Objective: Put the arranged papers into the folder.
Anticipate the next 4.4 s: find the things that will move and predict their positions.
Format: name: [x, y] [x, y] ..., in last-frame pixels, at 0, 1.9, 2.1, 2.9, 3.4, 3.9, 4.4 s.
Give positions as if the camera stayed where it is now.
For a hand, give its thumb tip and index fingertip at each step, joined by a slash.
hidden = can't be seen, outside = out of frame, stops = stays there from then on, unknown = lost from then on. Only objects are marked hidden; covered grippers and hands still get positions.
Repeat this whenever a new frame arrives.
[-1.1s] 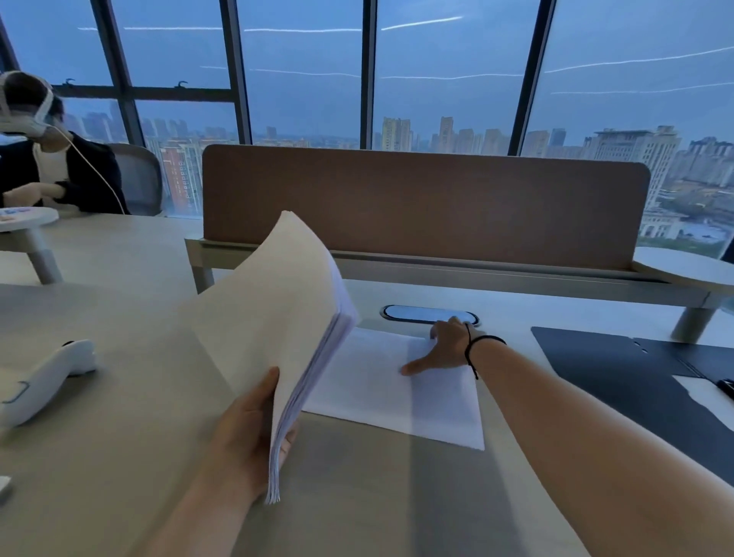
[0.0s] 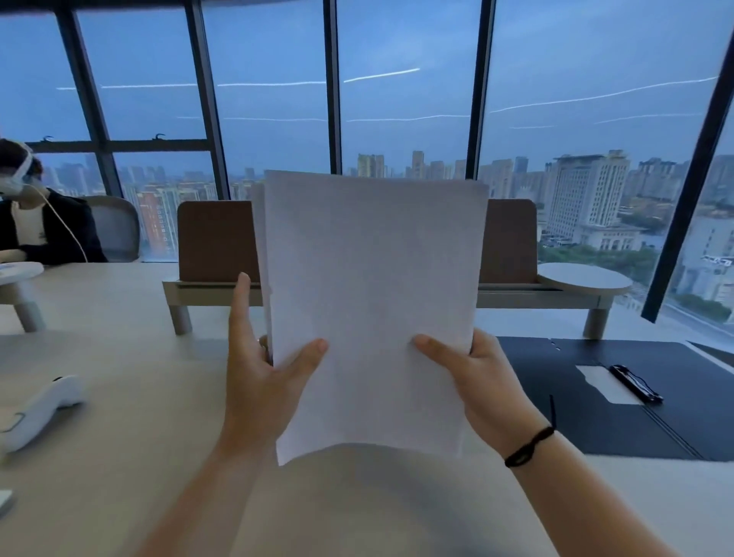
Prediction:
stack of white papers: [369, 316] [549, 338] [545, 344] [405, 407] [416, 424] [503, 455] [492, 438]
black clip folder: [619, 396] hidden [657, 424] [389, 527] [312, 468] [388, 471] [385, 473]
right hand: [422, 339]/[415, 331] [579, 389]/[570, 392] [577, 393]/[565, 392] [447, 453]/[436, 458] [483, 411]/[463, 427] [549, 428]/[539, 442] [540, 417]/[525, 429]

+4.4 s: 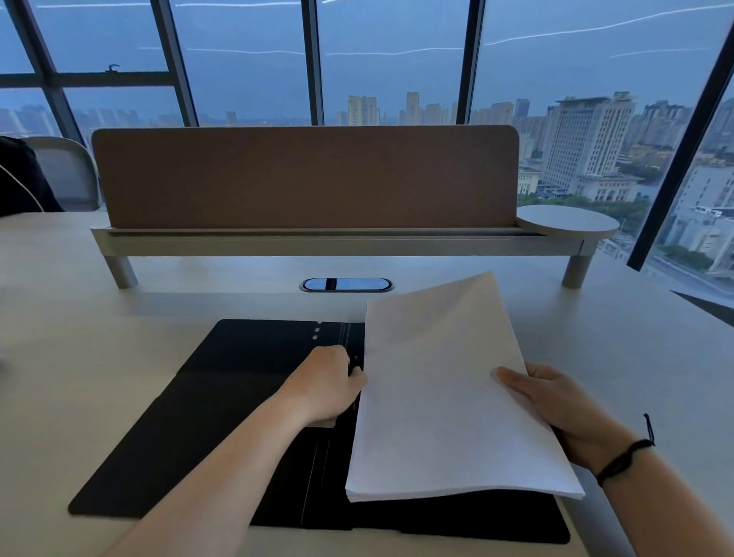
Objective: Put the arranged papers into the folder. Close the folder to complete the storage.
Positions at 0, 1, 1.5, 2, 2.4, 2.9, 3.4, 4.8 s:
stack of white papers: [445, 396] [433, 411] [429, 410] [425, 407] [425, 407] [425, 407] hidden hidden
black clip folder: [327, 434] [317, 429] [319, 427] [310, 419] [302, 432] [264, 449] [432, 413] [628, 352]
left hand: [357, 366]/[341, 381] [355, 367]/[340, 392] [366, 369]/[345, 378] [255, 378]/[227, 364] [198, 404]/[162, 387] [192, 256]/[205, 241] [389, 402]/[399, 382] [622, 343]/[604, 324]
right hand: [500, 373]/[482, 385] [480, 375]/[468, 388] [479, 382]/[498, 359] [395, 455]/[414, 402] [374, 465]/[387, 416] [377, 466]/[390, 428] outside/[461, 530] [608, 332]/[607, 316]

